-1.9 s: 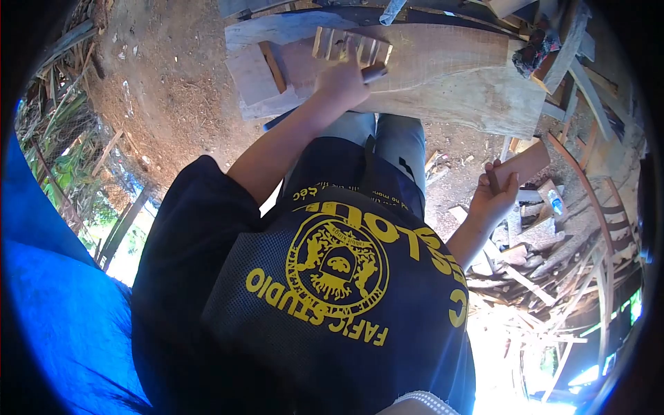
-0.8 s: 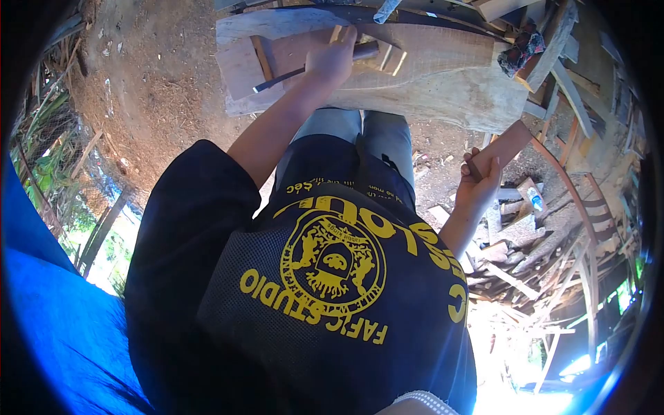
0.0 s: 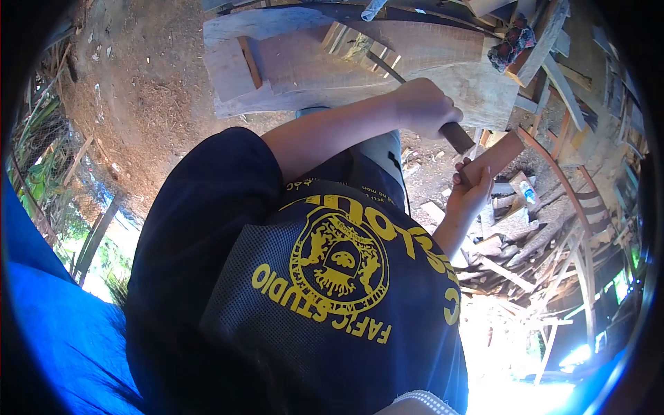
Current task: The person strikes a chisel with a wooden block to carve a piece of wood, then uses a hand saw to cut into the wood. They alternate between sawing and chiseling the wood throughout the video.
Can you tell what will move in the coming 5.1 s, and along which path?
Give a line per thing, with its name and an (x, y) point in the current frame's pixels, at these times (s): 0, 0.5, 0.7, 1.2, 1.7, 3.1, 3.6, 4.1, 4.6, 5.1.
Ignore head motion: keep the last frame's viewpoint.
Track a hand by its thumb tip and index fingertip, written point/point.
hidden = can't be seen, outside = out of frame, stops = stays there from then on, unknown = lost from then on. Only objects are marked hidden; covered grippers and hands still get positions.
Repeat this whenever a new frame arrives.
chisel with dark wooden handle: (415, 95) (417, 91) (419, 91) (420, 91) (417, 88) (416, 82) (380, 93) (321, 95) (318, 92) (333, 92)
reddish wooden mallet block: (493, 159) (497, 161) (550, 215) (536, 224) (472, 146) (515, 172) (518, 169) (516, 161) (513, 167) (509, 162)
left hand: (440, 134)/(444, 122) (442, 127)/(445, 117) (446, 127)/(445, 118) (446, 125)/(444, 114) (441, 121)/(441, 112) (443, 112)/(442, 102) (414, 99)/(411, 73) (352, 91)/(352, 55) (349, 90)/(354, 61) (366, 104)/(367, 90)
right hand: (488, 168)/(485, 164) (492, 170)/(492, 167) (539, 217)/(535, 207) (514, 206)/(516, 203) (473, 172)/(479, 175) (510, 179)/(509, 174) (514, 177)/(514, 172) (513, 170)/(509, 167) (509, 175)/(505, 173) (505, 170)/(501, 170)

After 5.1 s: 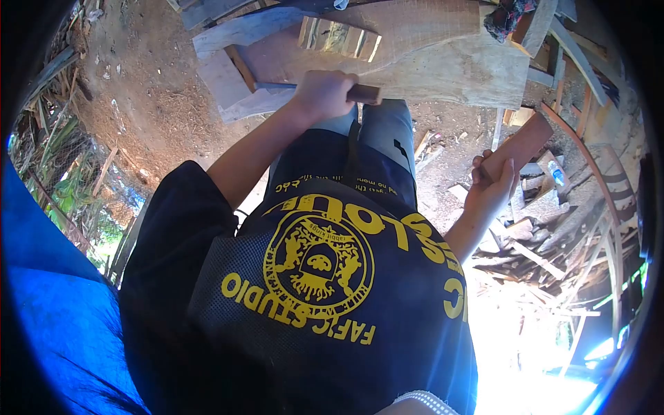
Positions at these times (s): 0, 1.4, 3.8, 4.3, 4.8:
chisel with dark wooden handle: (316, 89) (406, 66) (390, 53) (382, 52) (370, 44)
reddish wooden mallet block: (517, 147) (511, 140) (555, 174) (540, 200) (441, 94)
left hand: (352, 97)/(352, 82) (433, 94)/(439, 83) (422, 73)/(424, 64) (413, 72)/(415, 62) (406, 63)/(410, 50)
right hand: (510, 158)/(508, 156) (506, 149)/(506, 149) (533, 159)/(533, 159) (510, 164)/(511, 161) (460, 123)/(450, 113)

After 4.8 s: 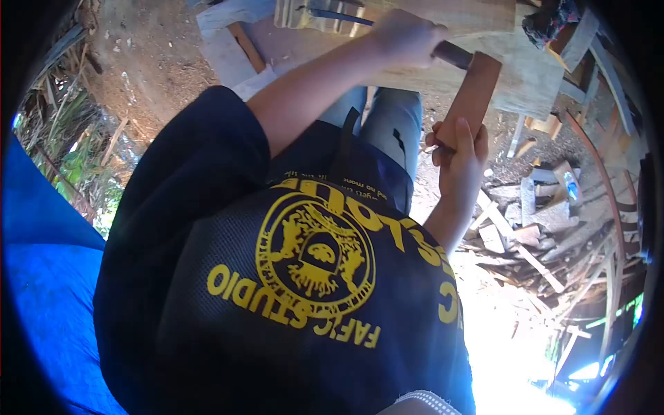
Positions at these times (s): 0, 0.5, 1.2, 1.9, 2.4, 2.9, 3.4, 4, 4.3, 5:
chisel with dark wooden handle: (391, 30) (308, 27) (269, 19) (272, 32) (274, 53) (292, 23) (396, 73) (406, 61) (413, 61) (416, 60)
reddish wooden mallet block: (469, 102) (516, 188) (469, 157) (452, 153) (453, 135) (455, 135) (462, 145) (474, 156) (483, 162) (544, 242)
carved ridged wood piece: (316, 15) (319, 16) (321, 15) (325, 24) (327, 45) (338, 26) (328, 22) stops
left hand: (431, 57)/(438, 42) (346, 29)/(314, 3) (303, 15)/outside (302, 33)/(269, 6) (300, 57)/(287, 29) (311, 18)/(293, 11) (432, 125)/(437, 101) (435, 113)/(445, 96) (442, 110)/(451, 92) (451, 107)/(454, 92)
right hand: (487, 140)/(477, 125) (505, 202)/(509, 201) (458, 180)/(467, 182) (443, 175)/(455, 178) (441, 162)/(453, 165) (444, 163)/(456, 164) (450, 169)/(460, 170) (465, 178)/(469, 178) (475, 183)/(477, 181) (531, 231)/(532, 220)

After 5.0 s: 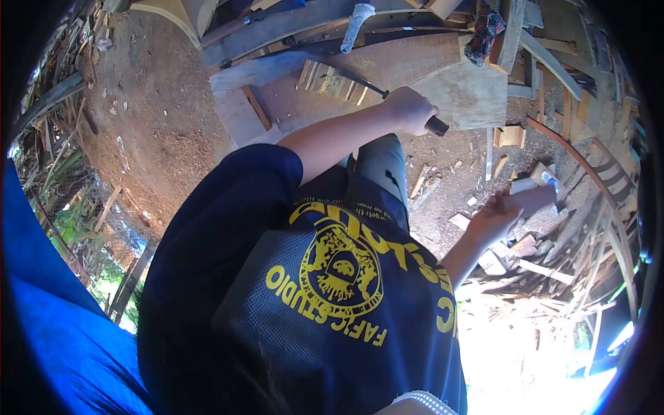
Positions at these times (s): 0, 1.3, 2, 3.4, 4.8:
chisel with dark wooden handle: (394, 101) (387, 91) (380, 84) (363, 77) (384, 104)
reddish wooden mallet block: (527, 202) (530, 207) (528, 179) (496, 159) (466, 163)
left hand: (426, 129)/(425, 118) (423, 115)/(422, 106) (416, 108)/(414, 102) (399, 99)/(399, 84) (418, 128)/(423, 120)
right hand: (513, 198)/(512, 193) (521, 205)/(515, 196) (524, 186)/(511, 179) (495, 160)/(484, 158) (459, 178)/(461, 174)

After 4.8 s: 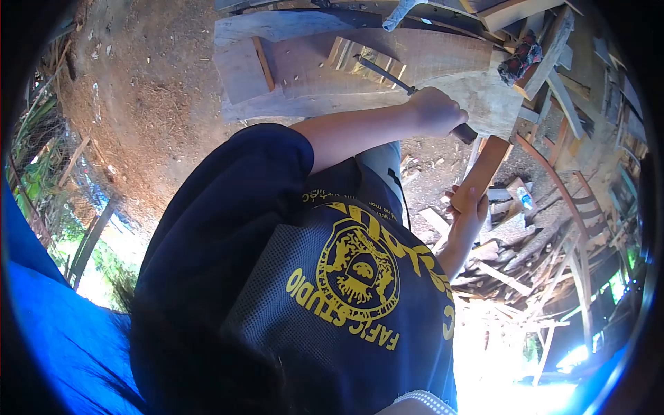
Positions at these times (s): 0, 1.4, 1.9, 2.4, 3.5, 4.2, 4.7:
chisel with dark wooden handle: (415, 94) (415, 92) (411, 88) (405, 84) (370, 64) (463, 138) (464, 135)
reddish wooden mallet block: (481, 174) (475, 151) (522, 173) (526, 226) (466, 160) (485, 184) (495, 189)
carved ridged wood piece: (366, 62) (366, 62) (366, 62) (366, 62) (406, 80) (424, 77) (424, 77)
left hand: (445, 128)/(450, 121) (446, 124)/(444, 116) (442, 118)/(438, 108) (437, 111)/(434, 101) (393, 71)/(379, 52) (471, 178)/(476, 173) (474, 174)/(476, 168)
right hand: (474, 187)/(473, 183) (470, 172)/(469, 169) (505, 183)/(500, 177) (517, 204)/(514, 196) (464, 171)/(455, 169) (478, 194)/(475, 185) (489, 201)/(485, 193)

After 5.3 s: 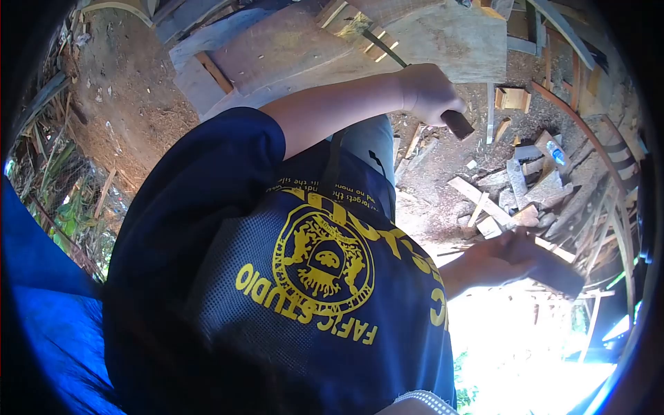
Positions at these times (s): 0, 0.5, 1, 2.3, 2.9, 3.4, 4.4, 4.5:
chisel with dark wooden handle: (417, 79) (418, 71) (416, 64) (318, 72) (293, 84) (374, 60) (397, 42) (395, 41)
reddish wooden mallet block: (547, 268) (532, 270) (479, 133) (519, 199) (482, 164) (473, 159) hidden hidden
left hand: (445, 122)/(445, 115) (453, 111)/(448, 102) (455, 105)/(449, 94) (370, 65)/(373, 38) (334, 74)/(331, 28) (423, 103)/(419, 84) (446, 73)/(436, 60) (445, 80)/(437, 67)
right hand: (509, 221)/(518, 218) (512, 218)/(519, 212) (478, 162)/(484, 164) (517, 208)/(507, 195) (481, 178)/(472, 170) (463, 177)/(459, 168) (533, 356)/(553, 333) (542, 363)/(563, 335)

